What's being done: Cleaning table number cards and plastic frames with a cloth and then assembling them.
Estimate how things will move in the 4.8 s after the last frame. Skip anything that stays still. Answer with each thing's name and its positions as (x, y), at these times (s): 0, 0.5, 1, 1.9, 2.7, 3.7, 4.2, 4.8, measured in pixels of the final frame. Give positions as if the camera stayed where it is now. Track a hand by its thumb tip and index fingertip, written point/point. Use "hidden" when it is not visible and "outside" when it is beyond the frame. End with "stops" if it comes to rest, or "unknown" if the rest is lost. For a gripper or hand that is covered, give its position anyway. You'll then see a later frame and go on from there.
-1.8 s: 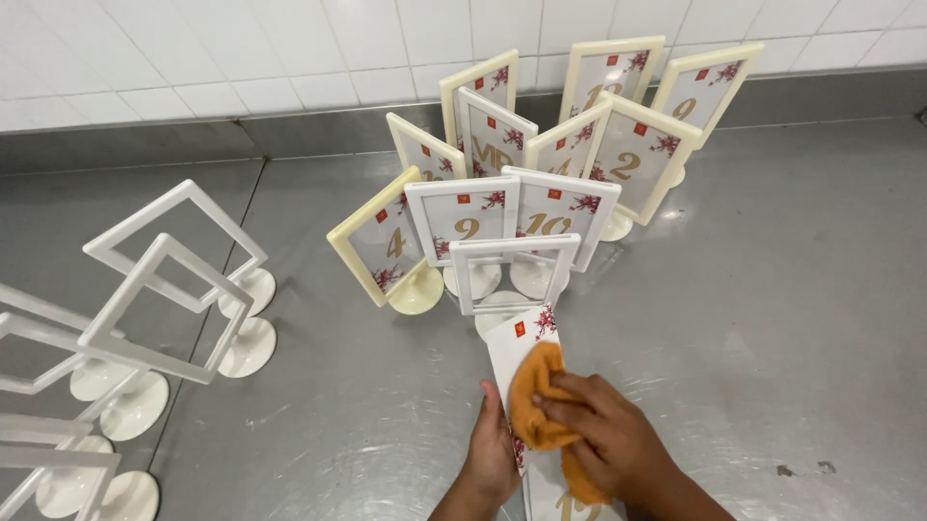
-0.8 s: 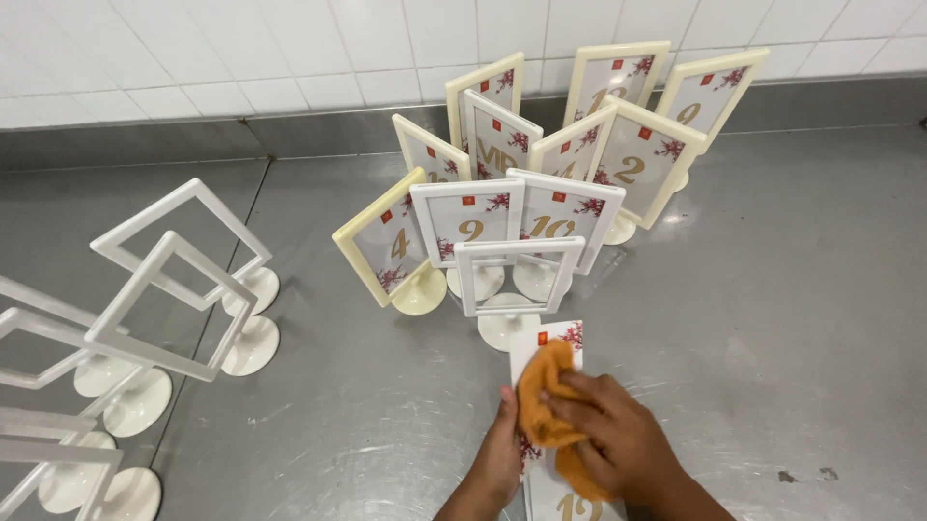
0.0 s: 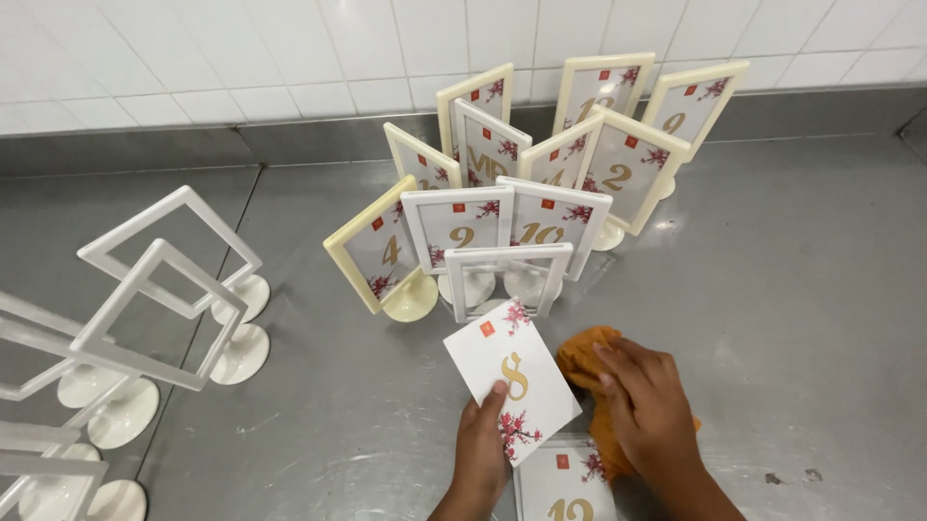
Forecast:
orange cloth: (591, 373) (630, 404) stops
number 8 table card: (513, 379) (603, 364) (607, 387) (610, 417) (593, 425) (598, 407) (658, 327) (659, 328)
white plastic frame stand: (505, 287) (505, 287) (505, 287) (522, 348) (518, 365) (479, 343) (486, 346) (505, 359)
left hand: (503, 383)/(510, 373) (542, 397)/(556, 393) (472, 363)/(473, 342) (465, 362)/(465, 344) (459, 373)/(461, 363) (430, 358)/(422, 353) (442, 363)/(434, 353) (459, 372)/(454, 362)
right hand: (607, 380)/(598, 348) (646, 366)/(651, 322) (653, 363)/(660, 318) (557, 359)/(556, 340) (563, 366)/(567, 355) (619, 369)/(613, 356) (683, 343)/(712, 334) (698, 340)/(717, 333)

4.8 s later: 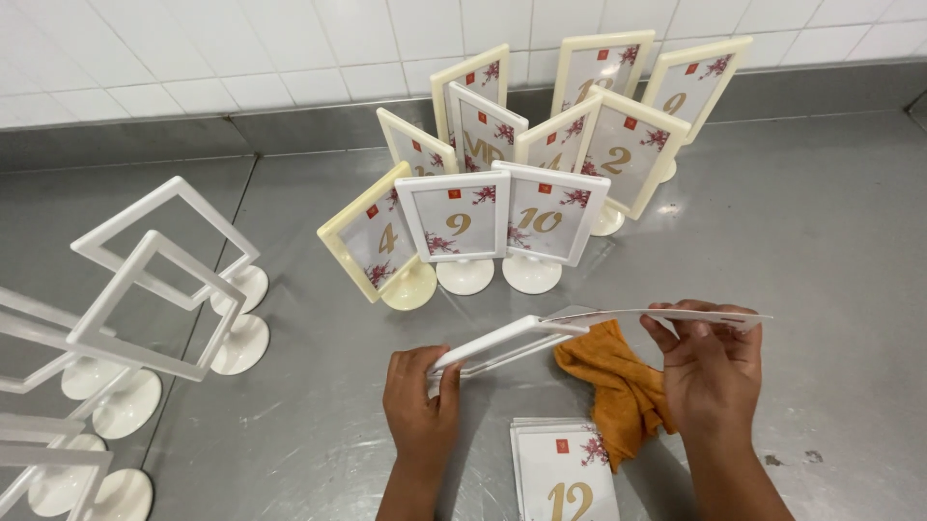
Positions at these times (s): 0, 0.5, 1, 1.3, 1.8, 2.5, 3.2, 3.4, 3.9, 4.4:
number 8 table card: (655, 314) (624, 330) (612, 338) (612, 338) (577, 350) (540, 353) (512, 344) (538, 326) (504, 275) (505, 273)
white plastic frame stand: (500, 347) (509, 356) (519, 359) (520, 360) (519, 360) (531, 358) (512, 343) (538, 327) (505, 278) (505, 276)
left hand: (454, 361)/(448, 351) (464, 367)/(459, 356) (476, 367)/(468, 355) (477, 368)/(470, 357) (478, 367)/(473, 358) (481, 362)/(479, 356) (470, 351)/(466, 339) (488, 358)/(480, 326) (489, 354)/(459, 307) (552, 475)/(547, 386)
right hand: (694, 325)/(713, 318) (660, 334)/(663, 327) (654, 340)/(672, 322) (658, 342)/(692, 309) (652, 346)/(659, 334) (555, 369)/(552, 344) (549, 367)/(547, 351) (574, 345)/(575, 335) (534, 330)/(561, 269) (569, 472)/(549, 394)

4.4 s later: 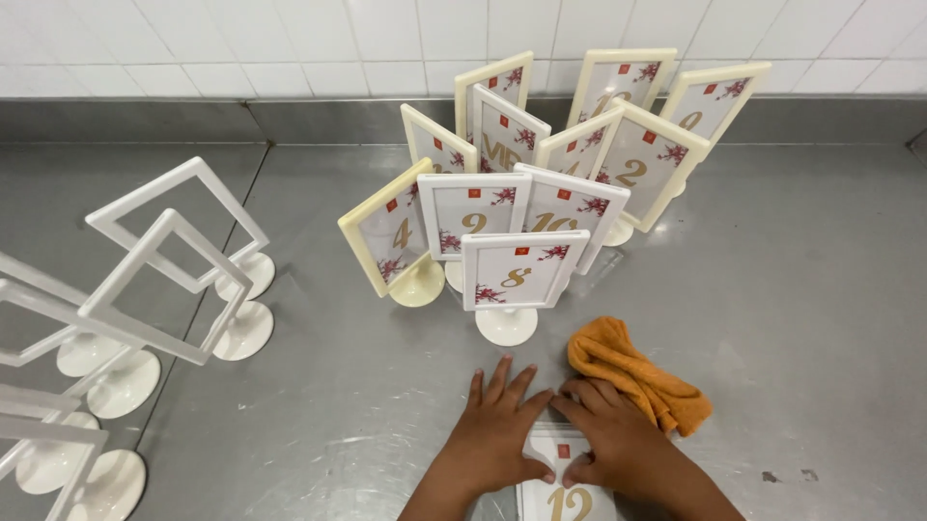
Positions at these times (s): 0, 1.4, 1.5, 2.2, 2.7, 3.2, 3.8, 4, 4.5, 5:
orange cloth: (640, 376) (640, 376) (640, 376) (640, 376) (634, 356) (544, 426) (596, 378) (596, 377) (588, 388) (577, 382)
clear plastic sheet: hidden hidden (567, 475) (540, 398) (514, 412) (517, 417) (537, 410) (534, 407) (537, 412) (522, 410)
left hand: (552, 481)/(550, 392) (546, 475)/(548, 381) (545, 476)/(552, 386) (498, 376)/(537, 344) (466, 359)/(527, 335) (476, 378)/(538, 345) (495, 393)/(564, 368) (495, 383)/(566, 365) (523, 385)/(547, 345) (488, 371)/(550, 344)
right hand: (567, 480)/(551, 400) (559, 458)/(576, 393) (559, 458)/(581, 403) (584, 388)/(588, 372) (618, 390)/(638, 333) (540, 459)/(513, 430) (578, 411)/(560, 375) (583, 413)/(565, 371) (589, 420)/(571, 375) (584, 422)/(561, 370)

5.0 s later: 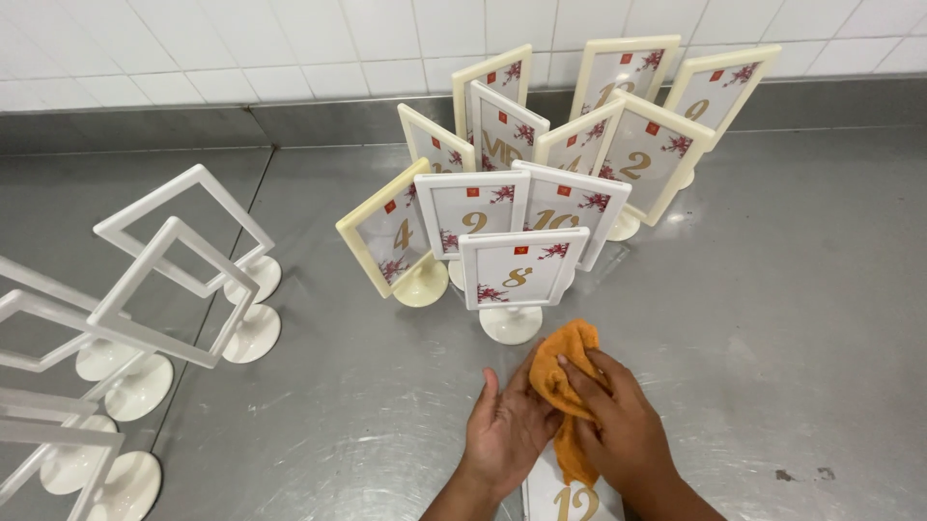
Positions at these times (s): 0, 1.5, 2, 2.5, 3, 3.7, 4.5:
orange cloth: (563, 379) (553, 396) (570, 384) (587, 380) (594, 377) (543, 403) (577, 369)
clear plastic sheet: (521, 405) (507, 395) (528, 407) (547, 405) (556, 402) (525, 413) (535, 402)
left hand: (488, 366)/(551, 338) (465, 365)/(523, 329) (494, 374)/(551, 345) (508, 381)/(576, 361) (529, 388)/(595, 364) (503, 376)/(584, 370) (501, 377)/(573, 345)
right hand: (587, 416)/(564, 364) (586, 427)/(552, 388) (597, 415)/(572, 369) (610, 405)/(589, 352) (611, 394)/(600, 352) (544, 408)/(547, 393) (594, 410)/(572, 368)

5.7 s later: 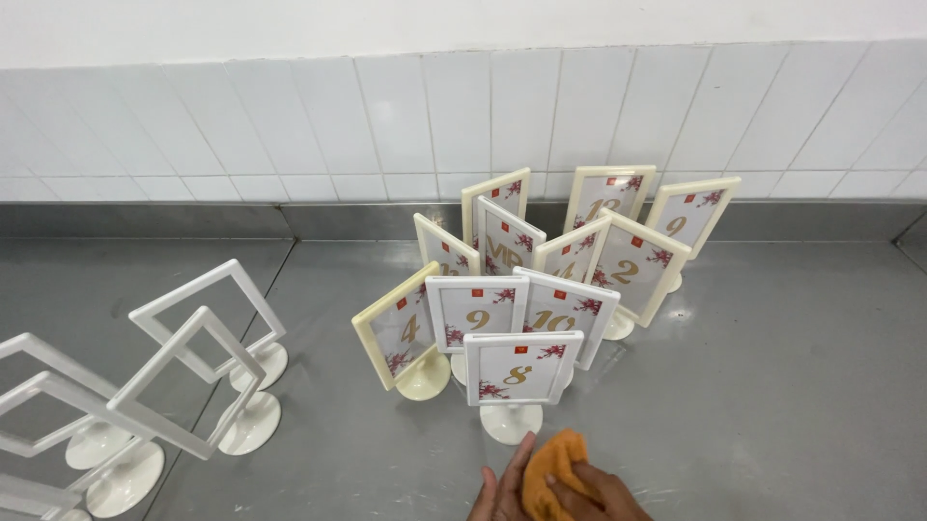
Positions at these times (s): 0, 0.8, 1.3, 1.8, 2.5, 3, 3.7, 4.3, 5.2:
orange cloth: (552, 472) (535, 490) (542, 516) (629, 456) (660, 472) (660, 472) (583, 472) (542, 497) (578, 483)
clear plastic sheet: (513, 489) (494, 478) (506, 503) (516, 508) (543, 498) (529, 510) (517, 507) (504, 509) (536, 510)
left hand: (483, 466)/(533, 438) (449, 458)/(499, 422) (471, 460)/(520, 428) (473, 459)/(529, 432) (520, 499)/(502, 431) (484, 470)/(532, 435) (482, 472)/(525, 430) (475, 462)/(519, 430) (500, 475)/(562, 451)
right hand: (546, 486)/(557, 470) (537, 502)/(541, 491) outside/(536, 508) (622, 482)/(632, 436) (591, 509)/(575, 475) (564, 520)/(570, 455) (610, 511)/(579, 457) outside/(539, 508) (593, 520)/(572, 475)

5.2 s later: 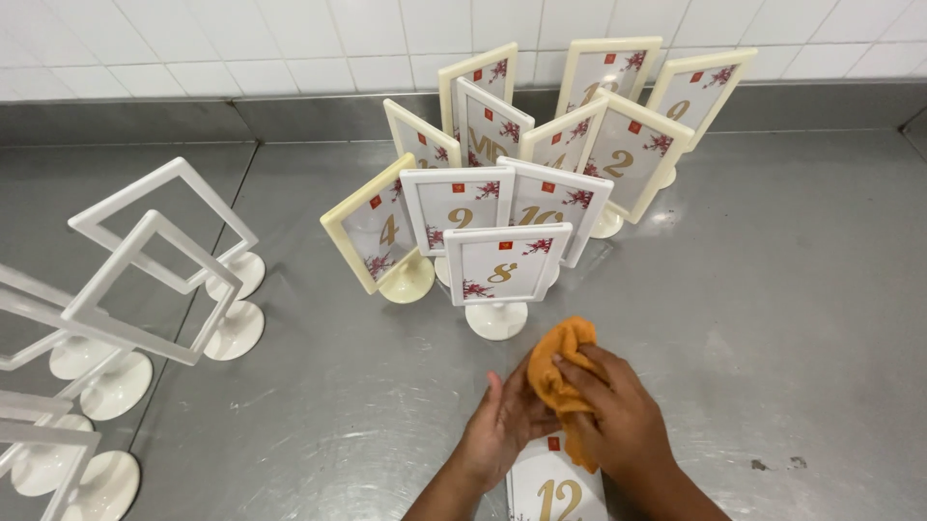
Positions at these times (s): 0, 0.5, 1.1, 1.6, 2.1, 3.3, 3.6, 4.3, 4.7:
orange cloth: (562, 373) (578, 365) (574, 364) (551, 376) (541, 385) (511, 425) (546, 380) (523, 403) (560, 373)
clear plastic sheet: (521, 398) (530, 393) (531, 392) (520, 393) (495, 400) (491, 396) (495, 400) (489, 399) (518, 396)
left hand: (486, 369)/(548, 345) (493, 382)/(557, 351) (496, 384)/(562, 361) (486, 376)/(529, 337) (458, 361)/(503, 324) (452, 366)/(503, 326) (452, 366)/(507, 325) (453, 365)/(505, 326) (483, 372)/(540, 341)
right hand: (575, 404)/(556, 366) (596, 395)/(573, 347) (586, 403)/(570, 353) (564, 416)/(551, 369) (557, 423)/(536, 384) (532, 445)/(502, 427) (565, 414)/(536, 377) (550, 432)/(518, 402) (571, 398)/(555, 366)

